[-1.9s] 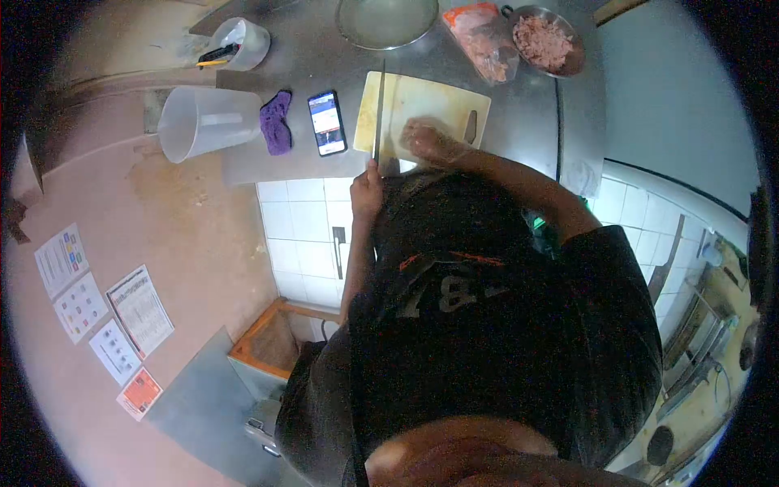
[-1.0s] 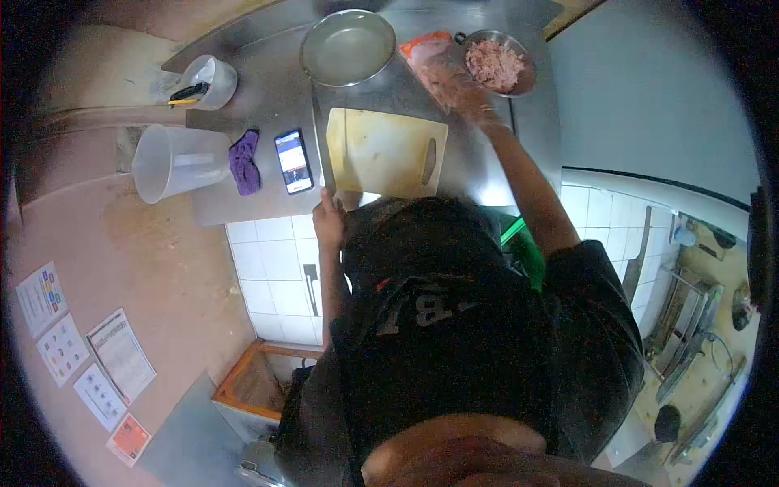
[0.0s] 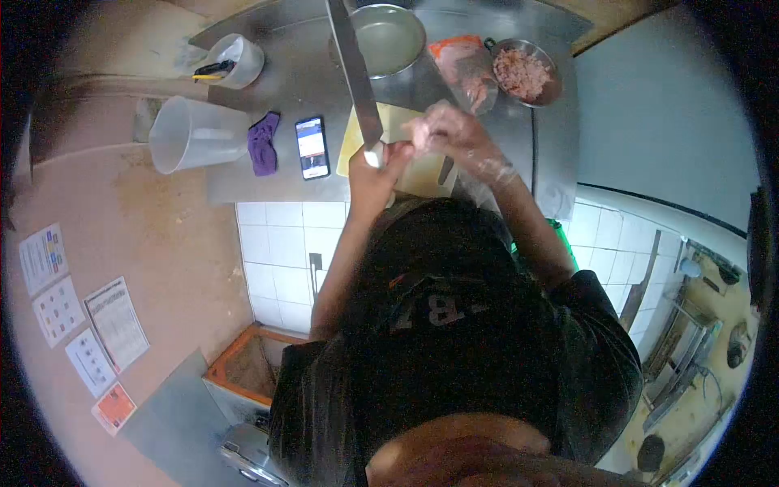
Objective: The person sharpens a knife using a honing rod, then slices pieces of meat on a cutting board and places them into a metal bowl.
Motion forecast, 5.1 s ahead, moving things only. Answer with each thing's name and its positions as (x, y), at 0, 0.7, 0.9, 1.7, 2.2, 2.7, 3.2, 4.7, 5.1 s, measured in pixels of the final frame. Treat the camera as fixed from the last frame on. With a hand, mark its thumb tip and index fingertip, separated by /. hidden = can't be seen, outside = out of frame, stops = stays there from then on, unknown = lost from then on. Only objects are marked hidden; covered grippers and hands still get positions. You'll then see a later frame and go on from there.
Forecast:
long kitchen knife with white handle: (358, 83) (379, 100) (365, 93) (373, 154) (380, 158) (406, 131) (382, 146) (393, 158) (412, 137)
slice of pink meat: (417, 133) (416, 151) (414, 142) (389, 145) (399, 149) (401, 159) (406, 150) (400, 154) (401, 162)
left hand: (407, 150)/(398, 152) (397, 164)/(390, 160) (386, 160)/(372, 167) (362, 187)/(357, 196) (364, 192)/(360, 192) (405, 165)/(392, 157) (372, 180)/(370, 164) (367, 198)/(368, 189) (401, 160)/(393, 157)
right hand: (430, 143)/(422, 119) (430, 131)/(418, 129) (426, 129)/(420, 122) (386, 154)/(389, 142) (400, 157)/(388, 135) (401, 179)/(397, 173) (393, 154)/(388, 155) (410, 161)/(417, 155) (405, 184)/(409, 178)

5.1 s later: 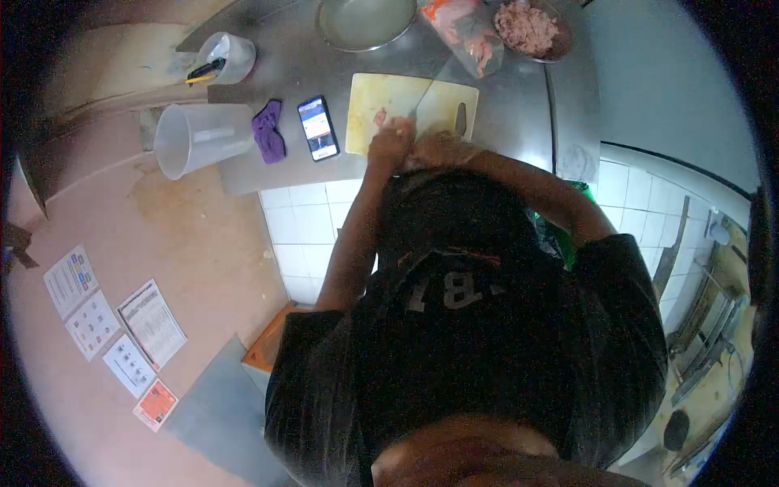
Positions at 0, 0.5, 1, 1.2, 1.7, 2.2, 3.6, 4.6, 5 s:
long kitchen knife with white handle: (419, 105) (390, 127) (400, 106) (409, 91) (389, 124) (413, 97) (393, 116) (407, 123) (426, 104)
slice of pink meat: (411, 131) (410, 120) (427, 134) (432, 148) (405, 118) (410, 140) (412, 122) (388, 124) (388, 124)
left hand: (409, 130)/(402, 128) (385, 168)/(376, 155) (391, 139)/(383, 134) (400, 116)/(386, 111) (381, 161)/(378, 168) (405, 127)/(395, 125) (383, 152)/(377, 155) (396, 156)/(388, 151) (417, 142)/(404, 122)
right hand: (417, 154)/(422, 148) (413, 126)/(399, 122) (431, 143)/(423, 138) (431, 156)/(426, 152) (410, 134)/(405, 125) (410, 152)/(404, 147) (413, 131)/(406, 128) (451, 149)/(437, 135) (465, 151)/(465, 144)

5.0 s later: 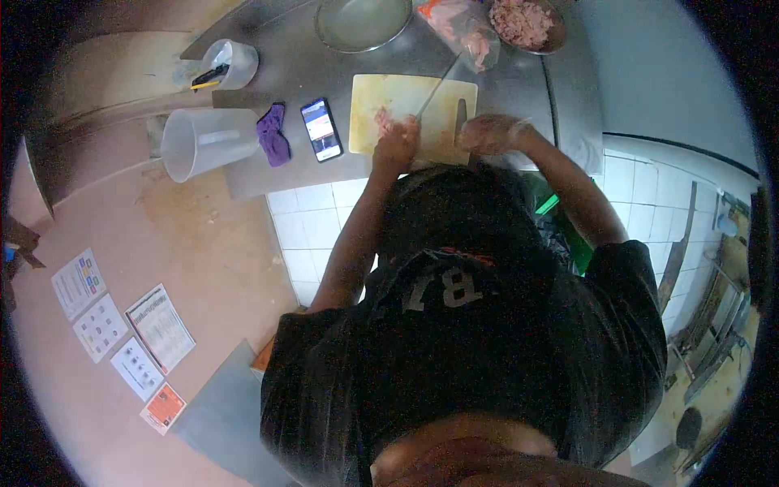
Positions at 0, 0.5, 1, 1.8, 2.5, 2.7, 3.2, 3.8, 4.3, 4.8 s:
long kitchen knife with white handle: (427, 102) (395, 122) (411, 125) (401, 125) (406, 121) (365, 129) (357, 120) (351, 110) (347, 107) (352, 103)
slice of pink meat: (388, 123) (414, 116) (408, 118) (408, 118) (388, 120) (388, 120) (409, 129) (534, 15) hidden hidden
left hand: (419, 139)/(406, 121) (386, 147)/(383, 157) (401, 160)/(390, 165) (388, 160)/(386, 167) (400, 150)/(391, 153) (367, 163)/(367, 172) (358, 158)/(377, 183) (353, 156)/(377, 165) (350, 151)/(367, 176) (354, 150)/(368, 175)
right hand: (467, 146)/(467, 139) (425, 129)/(424, 119) (431, 137)/(435, 133) (429, 125)/(431, 119) (422, 146)/(424, 136) (423, 127)/(428, 114) (405, 139)/(398, 132) (532, 22)/(531, 5) (477, 40)/(480, 35) (483, 66)/(482, 59)

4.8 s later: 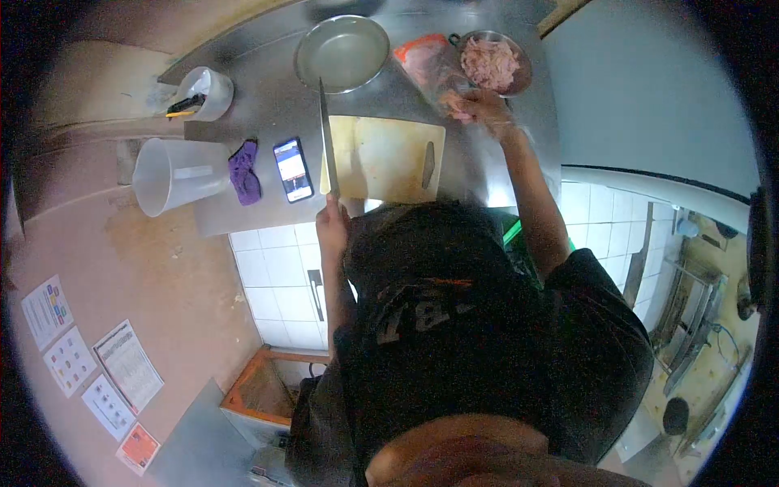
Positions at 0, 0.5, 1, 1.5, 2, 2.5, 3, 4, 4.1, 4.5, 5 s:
long kitchen knife with white handle: (329, 146) (324, 98) (314, 115) (296, 127) (309, 118) (352, 169) (373, 161) (379, 162) (390, 146) (383, 155) (379, 173)
slice of pink meat: (456, 106) (386, 153) (384, 160) (397, 154) (376, 176) (372, 167) (376, 170) (378, 161) (382, 167) (390, 182) (386, 177)
left hand: (330, 194)/(343, 218) (379, 163)/(361, 176) (377, 171)/(363, 180) (367, 184)/(353, 188) (356, 171)/(340, 184) (342, 201)/(348, 216) (366, 185)/(360, 193) (367, 191)/(363, 194) (380, 172)/(377, 170) (371, 181)/(366, 175) (367, 198)/(361, 205)
right hand: (453, 111)/(452, 104) (388, 165)/(392, 156) (388, 162)/(383, 147) (392, 140)/(390, 123) (387, 176)/(383, 170) (371, 171)/(373, 162) (378, 190)/(377, 186) (376, 173)/(381, 167) (385, 182)/(387, 174) (400, 183)/(403, 177) (404, 186)/(403, 179)

